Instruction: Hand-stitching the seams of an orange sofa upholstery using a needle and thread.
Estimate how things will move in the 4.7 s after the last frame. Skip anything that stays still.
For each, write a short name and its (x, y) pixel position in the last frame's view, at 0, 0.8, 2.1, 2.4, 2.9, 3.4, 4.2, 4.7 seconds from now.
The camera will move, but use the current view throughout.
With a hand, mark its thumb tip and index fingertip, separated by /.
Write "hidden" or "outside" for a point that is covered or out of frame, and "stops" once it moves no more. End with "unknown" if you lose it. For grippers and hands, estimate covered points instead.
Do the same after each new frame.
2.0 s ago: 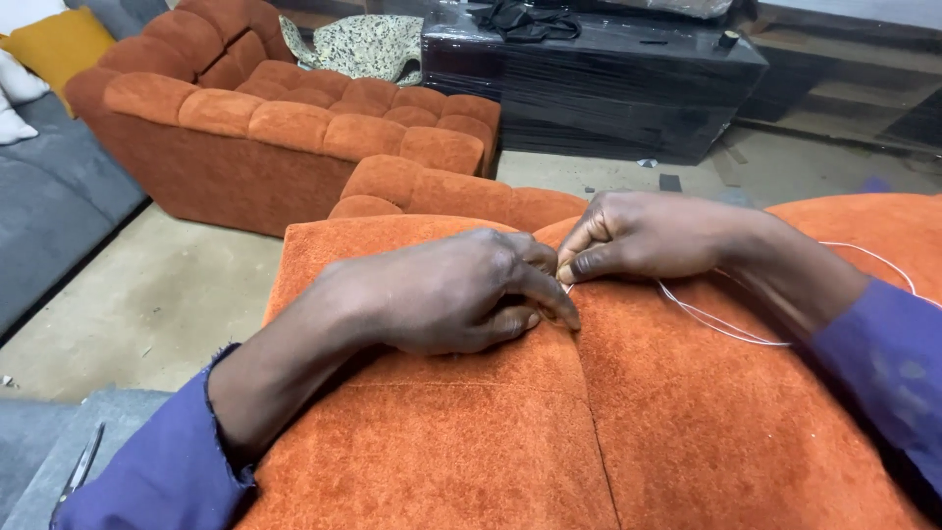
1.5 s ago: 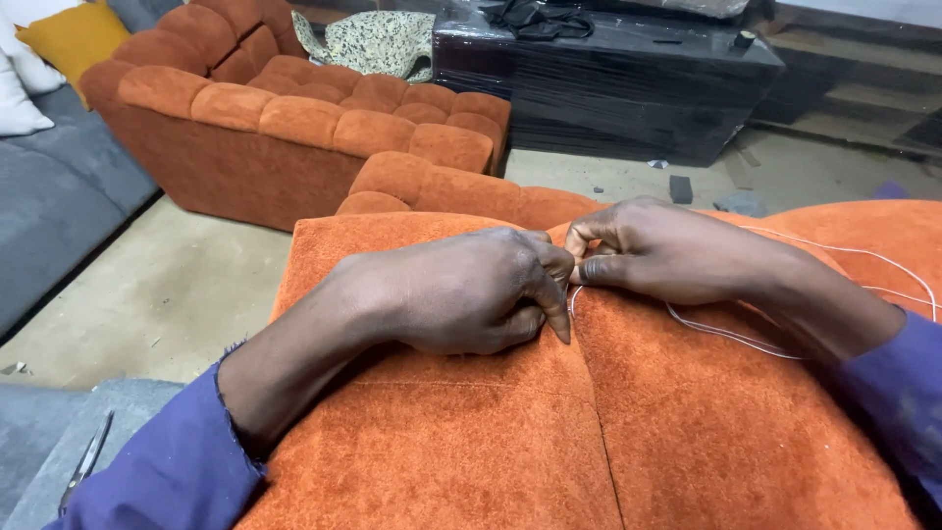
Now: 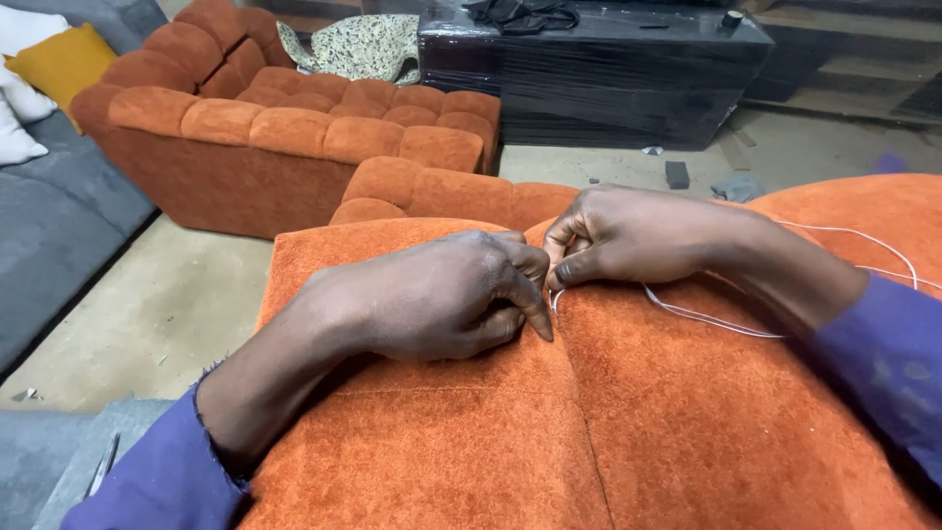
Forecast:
curved metal needle: (552, 296) (550, 302) (550, 296) (557, 328) (557, 326) (557, 328) (563, 345) (558, 331)
white thread: (706, 318) (705, 320) (709, 318) (702, 319) (712, 317) (817, 232) (797, 230) (818, 233)
right hand: (554, 278)/(571, 292) (556, 284)/(564, 300) (551, 273)/(568, 289) (561, 293)/(560, 309) (556, 279)/(572, 289) (556, 277)/(558, 285) (557, 287)/(549, 300) (553, 286)/(546, 287)

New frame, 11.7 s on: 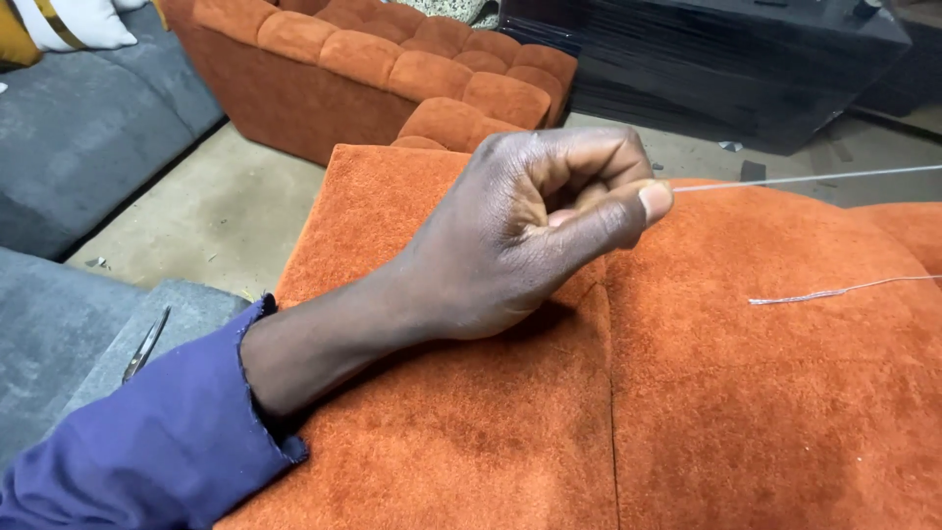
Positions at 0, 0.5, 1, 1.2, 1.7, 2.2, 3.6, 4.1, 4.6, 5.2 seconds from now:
curved metal needle: hidden hidden (734, 161) (654, 231) (605, 260) (605, 268) (611, 282) (607, 285) (610, 277) (656, 252)
white thread: (795, 180) (747, 307) (723, 368) (694, 388) (677, 391) (678, 388) (676, 387) (670, 386) (661, 382) (660, 379)
left hand: (664, 193)/(595, 236) (605, 248)/(613, 253) (546, 305)/(572, 322) (537, 304)/(550, 310) (521, 296)/(534, 315) (529, 296)/(544, 310) (519, 303)/(544, 314) (537, 297)/(578, 312) (574, 252)/(583, 256) (596, 280)/(586, 249)

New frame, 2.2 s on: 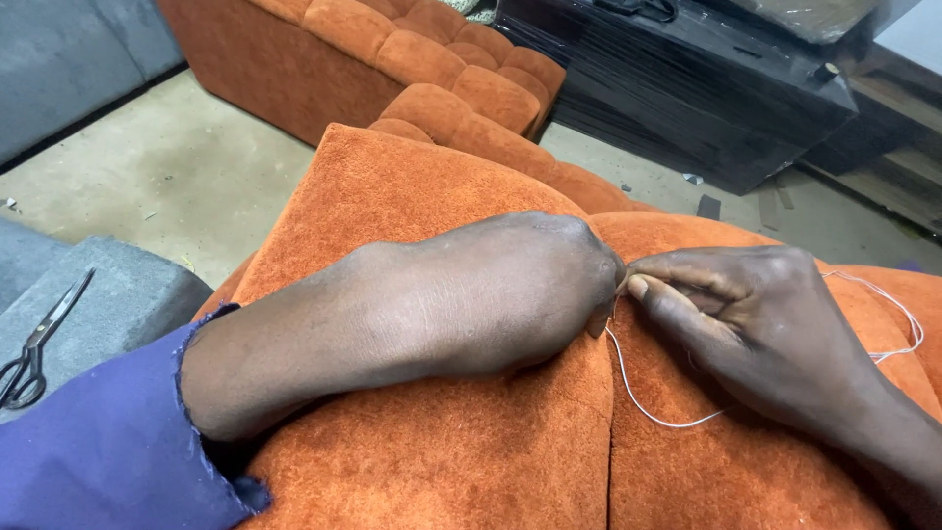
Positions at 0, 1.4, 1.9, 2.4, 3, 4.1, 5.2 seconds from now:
curved metal needle: (620, 290) (620, 304) (618, 308) (624, 301) (676, 282) (711, 242) hidden
white thread: (684, 425) (678, 423) (674, 421) (667, 417) (665, 413) (684, 415) (678, 417)
left hand: (541, 311)/(554, 328) (532, 319)/(557, 333) (551, 314)/(591, 335) (591, 270)/(599, 275) (602, 300)/(597, 267) (608, 300)/(613, 304) (565, 312)/(571, 321)
right hand: (636, 289)/(618, 286) (639, 293)/(630, 297) (635, 309)/(613, 300) (653, 309)/(612, 293) (646, 294)/(640, 286) (697, 264)/(693, 263) (642, 292)/(628, 273)

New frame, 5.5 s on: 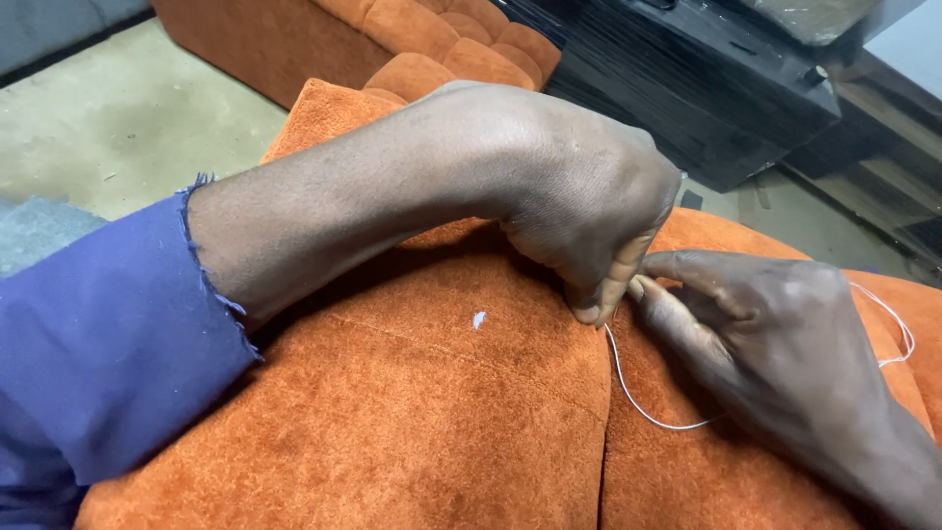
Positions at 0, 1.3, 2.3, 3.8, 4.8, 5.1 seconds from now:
left hand: (554, 314)/(559, 319) (580, 318)/(578, 311) (606, 307)/(602, 298) (611, 291)/(620, 257) (636, 241)/(618, 239) (619, 269)/(625, 255)
right hand: (643, 292)/(618, 271) (648, 301)/(635, 292) (649, 304)/(626, 280) (701, 299)/(644, 258) (693, 318)/(639, 271) (694, 316)/(668, 268)

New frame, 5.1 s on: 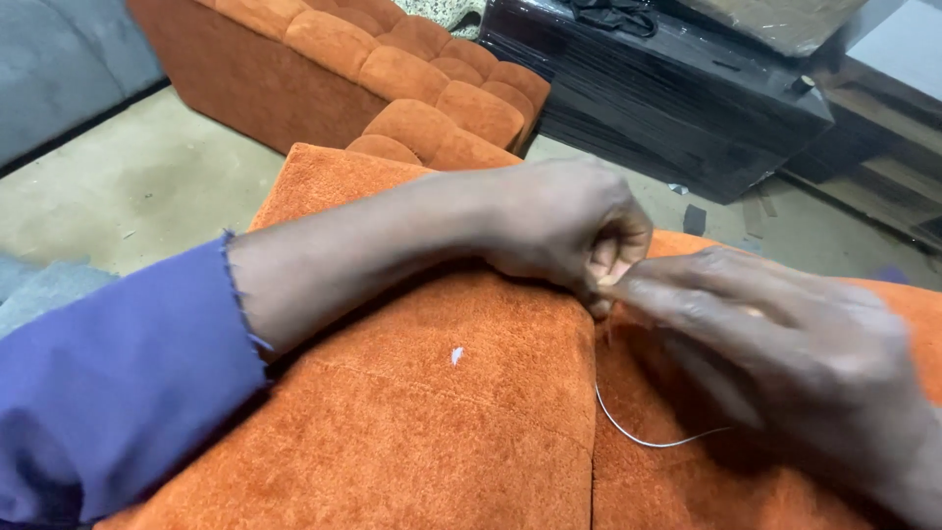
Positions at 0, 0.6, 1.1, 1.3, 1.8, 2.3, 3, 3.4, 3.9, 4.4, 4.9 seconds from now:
curved metal needle: (609, 314) (640, 270) (601, 291) (584, 310) (582, 316) (586, 324) (581, 310) (588, 312) (591, 313) hidden hidden
left hand: (597, 295)/(600, 281) (551, 338)/(536, 331) (543, 338)/(562, 341) (544, 336)/(566, 333) (546, 333)/(564, 336) (531, 328)/(555, 323) (540, 326)/(553, 325) (540, 324)/(550, 331) (540, 325)/(555, 328) (550, 354)/(533, 371) (547, 346)/(525, 355)
right hand: (658, 338)/(627, 294) (687, 274)/(649, 231) (629, 310)/(618, 290) (641, 323)/(609, 294) (652, 336)/(602, 292) (617, 361)/(578, 320) (633, 354)/(607, 305) (616, 326)/(609, 297) (618, 292)/(614, 295) (624, 288)/(613, 269) (628, 291)/(609, 276)

